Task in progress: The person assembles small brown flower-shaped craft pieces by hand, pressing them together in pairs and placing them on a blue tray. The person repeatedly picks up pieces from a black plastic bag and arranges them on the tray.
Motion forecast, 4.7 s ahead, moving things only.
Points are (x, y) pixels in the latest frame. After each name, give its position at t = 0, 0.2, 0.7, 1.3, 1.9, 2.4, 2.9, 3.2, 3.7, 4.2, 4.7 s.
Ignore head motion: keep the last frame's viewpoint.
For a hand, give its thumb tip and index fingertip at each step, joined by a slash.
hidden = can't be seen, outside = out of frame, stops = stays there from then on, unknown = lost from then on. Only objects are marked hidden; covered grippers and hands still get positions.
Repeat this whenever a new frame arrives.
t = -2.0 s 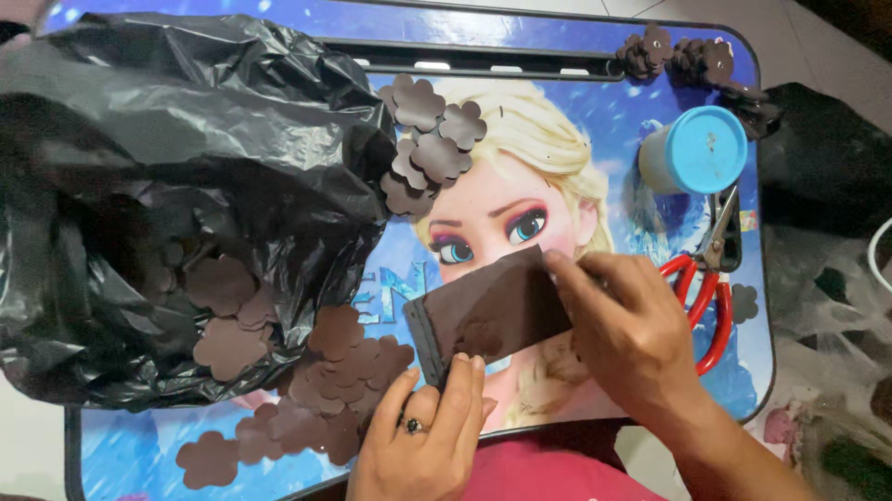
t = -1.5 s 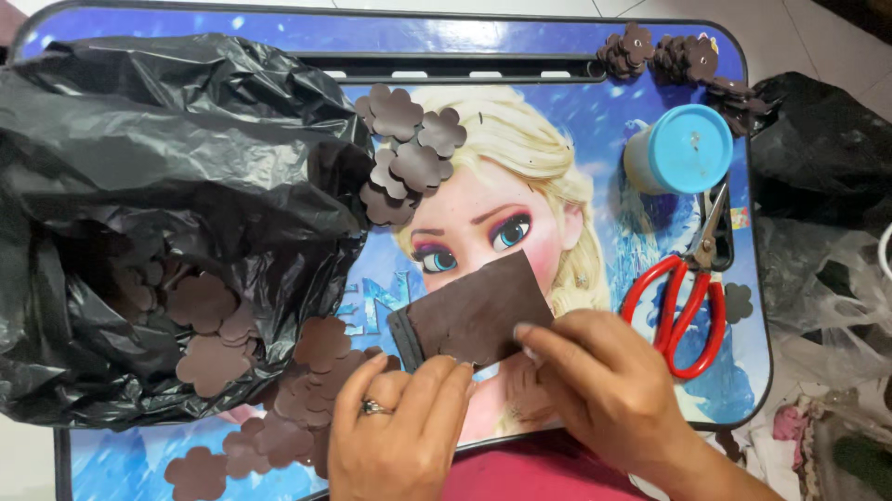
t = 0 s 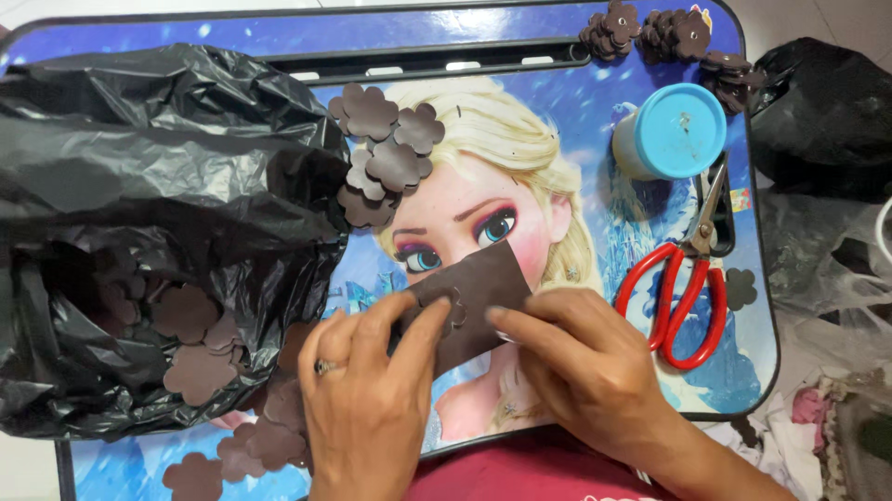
small white cloth: (502, 331) (457, 313) (480, 325) (497, 280) (472, 276) (497, 318) (478, 325) (479, 329) (472, 346) stops
brown flower cutout: (440, 312) (440, 304) (450, 307) (449, 307) (445, 306) (435, 293) hidden hidden hidden hidden hidden
small stack of brown flower cutouts: (365, 202) (365, 202) (365, 202) (365, 202) (365, 202) (365, 202) (365, 202) (365, 196) (364, 187) (364, 179) (404, 250)
left hand: (431, 333)/(432, 300) (425, 325)/(429, 291) (429, 323)/(436, 290) (433, 321)/(439, 285) (426, 325)/(437, 282) (442, 315)/(426, 287) (329, 375)/(304, 324) (407, 214)/(392, 159) (399, 220)/(406, 153) (355, 226)/(346, 168) (360, 251)/(388, 236)
right hand: (521, 345)/(497, 314) (494, 363)/(460, 311) (508, 374)/(470, 319) (523, 327)/(490, 273) (506, 333)/(472, 280) (517, 345)/(495, 319) (500, 354)/(478, 326) (494, 352)/(478, 335) (484, 369)/(472, 347) (482, 369)/(473, 345) (496, 368)/(477, 343)

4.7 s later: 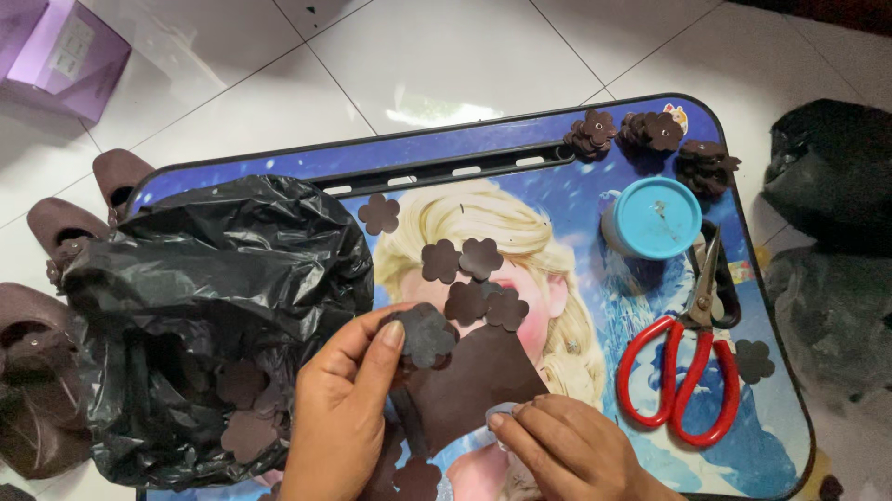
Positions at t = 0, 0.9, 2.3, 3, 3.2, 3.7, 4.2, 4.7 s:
black plastic bag of flower pieces: (216, 327) (216, 327) (216, 327) (216, 327) (216, 327) (216, 327) (215, 325) (268, 300)
brown rectangular sheet: (471, 387) (471, 387) (492, 368) (500, 345) (504, 371) stops
small white cloth: (502, 412) (504, 415) (535, 374) (556, 396) (554, 397) (568, 386) (581, 371) (499, 313)
small stack of brown flower cutouts: (422, 335) (418, 261) (443, 274) stops
left hand: (393, 330)/(418, 315) (476, 329)/(455, 278) (508, 436)/(499, 398) (524, 384)/(504, 329) (508, 370)/(499, 324) (507, 322)/(492, 297) (318, 340)/(278, 326) (398, 215)/(387, 194)
right hand: (525, 440)/(502, 415) (523, 444)/(506, 415) (556, 423)/(531, 370) (578, 415)/(560, 386) (575, 415)/(555, 386) (587, 406)/(568, 375) (595, 387)/(570, 353) (372, 356)/(345, 341)

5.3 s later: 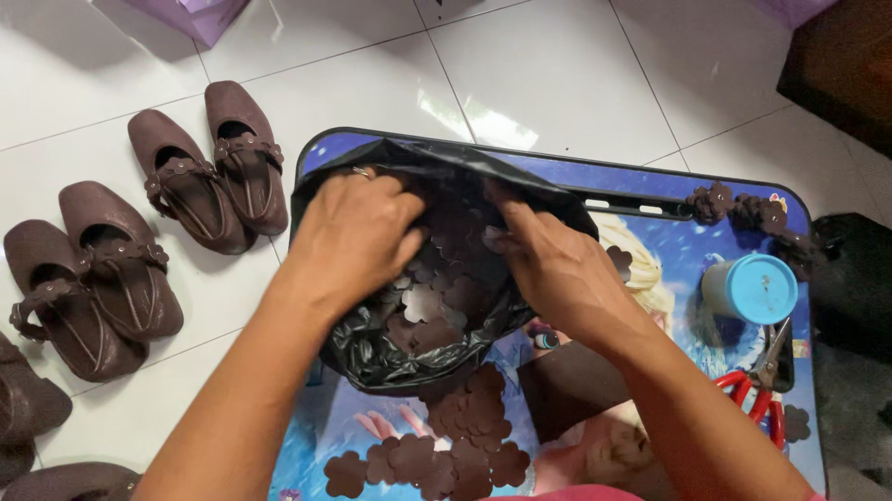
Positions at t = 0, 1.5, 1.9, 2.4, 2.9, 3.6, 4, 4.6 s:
black plastic bag of flower pieces: (425, 264) (446, 285) stops
brown rectangular sheet: (574, 387) (574, 387) (574, 387) (574, 387) (574, 387) (588, 411) stops
small white cloth: (493, 238) (626, 418) (629, 419) (584, 369) (582, 386) (595, 393) (614, 364) (610, 361)
few brown flower cutouts: hidden (625, 360) (629, 339) (615, 337) (611, 345) (628, 358) (627, 351) (623, 347)
left hand: (413, 240)/(408, 222) (587, 383)/(578, 356) (579, 392)/(591, 327) (540, 382)/(549, 358) (547, 385)/(558, 360) (559, 397)/(568, 367) (578, 405)/(573, 373) (576, 382)/(579, 365)
right hand: (506, 250)/(498, 188) (636, 434)/(626, 403) (638, 437)/(636, 404) (597, 392)/(597, 356) (597, 428)/(587, 375) (604, 439)/(598, 389) (624, 383)/(621, 359) (626, 378)/(619, 352)

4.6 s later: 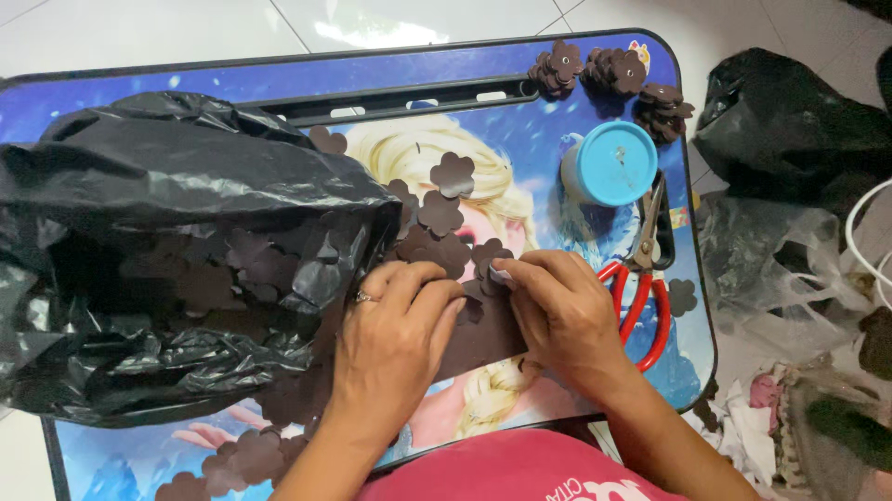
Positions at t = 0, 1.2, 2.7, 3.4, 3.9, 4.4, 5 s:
black plastic bag of flower pieces: (181, 257) (181, 257) (181, 257) (181, 257) (103, 252) (121, 254) (121, 254)
brown rectangular sheet: (471, 334) (435, 328) (446, 325) stops
small white cloth: (499, 274) (439, 317) (484, 327) (522, 297) (526, 287) (530, 276) (465, 356)
left hand: (460, 308)/(458, 290) (466, 399)/(450, 367) (460, 387)/(456, 347) (444, 283)/(433, 236) (274, 245)/(234, 221) (456, 335)/(455, 303) (450, 320)/(447, 297)
right hand: (520, 288)/(504, 263) (461, 324)/(445, 303) (501, 343)/(483, 313) (516, 303)/(515, 272) (512, 300)/(488, 249) (515, 290)/(519, 250) (489, 389)/(464, 355)

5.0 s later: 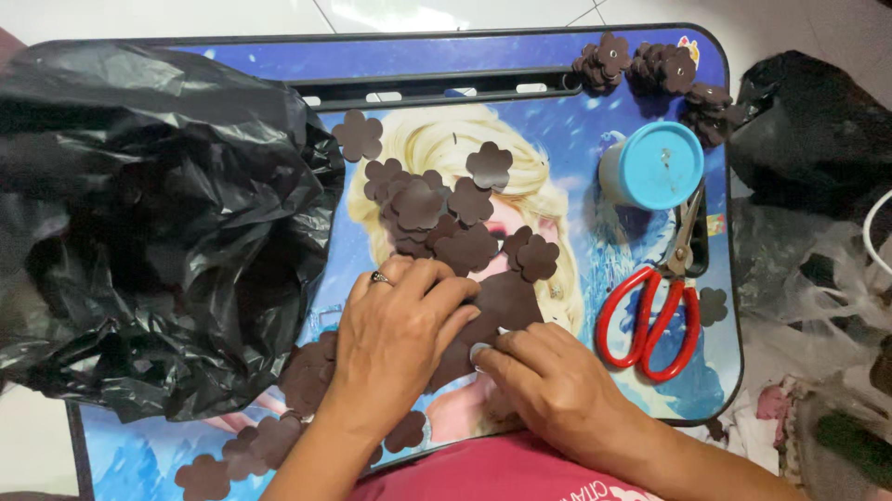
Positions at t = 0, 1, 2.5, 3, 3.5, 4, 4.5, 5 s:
black plastic bag of flower pieces: (164, 225) (164, 225) (233, 218) (258, 195) (260, 218) (254, 231) (224, 247) (224, 247)
small white cloth: (484, 351) (540, 296) (390, 337) (332, 102) (360, 168) (413, 238) (495, 285) (546, 289)
few brown flower cutouts: hidden hidden hidden hidden hidden hidden (364, 315) (477, 288)
left hand: (471, 314)/(469, 291) (456, 288)/(451, 276) (202, 228)/(208, 209) (213, 154)/(164, 128) (293, 219)/(258, 176) (334, 278)/(298, 235) (361, 361)/(334, 306) (437, 329)/(434, 280)
right hand: (506, 385)/(483, 350) (543, 306)/(548, 291) (416, 365)/(392, 355) (323, 106)/(327, 90) (367, 185)/(364, 162) (432, 273)/(422, 251) (521, 281)/(512, 265) (546, 295)/(542, 279)

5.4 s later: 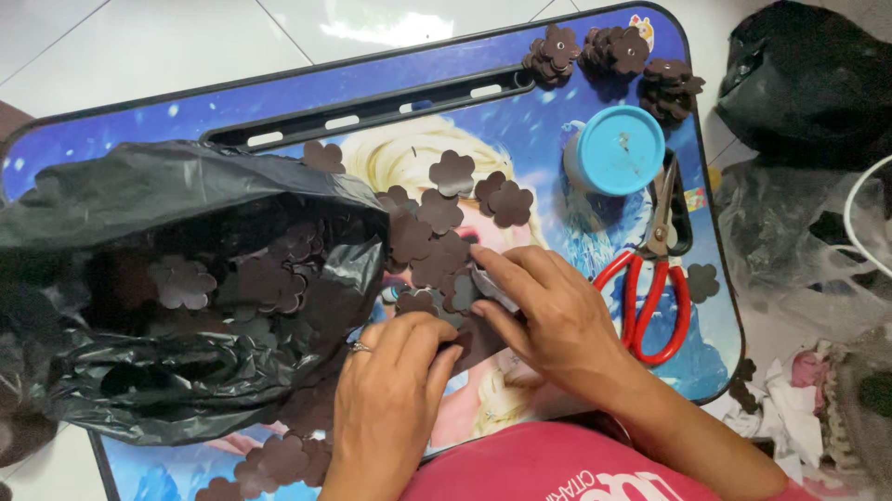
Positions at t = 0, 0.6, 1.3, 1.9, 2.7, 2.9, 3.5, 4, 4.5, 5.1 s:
small white cloth: (492, 289) (495, 288) (498, 286) (519, 284) (791, 310) (753, 235) (651, 192) (707, 258) (684, 266) (636, 280)
small bottle with red label: hidden hidden hidden hidden (706, 178) (706, 178) (689, 186) (690, 198) (693, 192) (725, 176)
few brown flower cutouts: (443, 301) (464, 331) (471, 309) (487, 302) stops
left hand: (452, 355)/(443, 334) (424, 350)/(419, 325) (493, 335)/(483, 315) (492, 335)/(484, 303) (411, 352)/(405, 333) (403, 344)/(404, 320) (408, 349)/(394, 319) (413, 348)/(397, 314) (476, 344)/(466, 321) (489, 307)/(488, 279)
right hand: (483, 306)/(479, 254) (554, 359)/(535, 332) (510, 315)/(498, 286) (531, 324)/(515, 287) (811, 295)/(797, 280) (752, 229)/(757, 210) (660, 197)/(687, 180) (750, 222)/(737, 218) (682, 175)/(701, 163) (647, 286)/(644, 261)

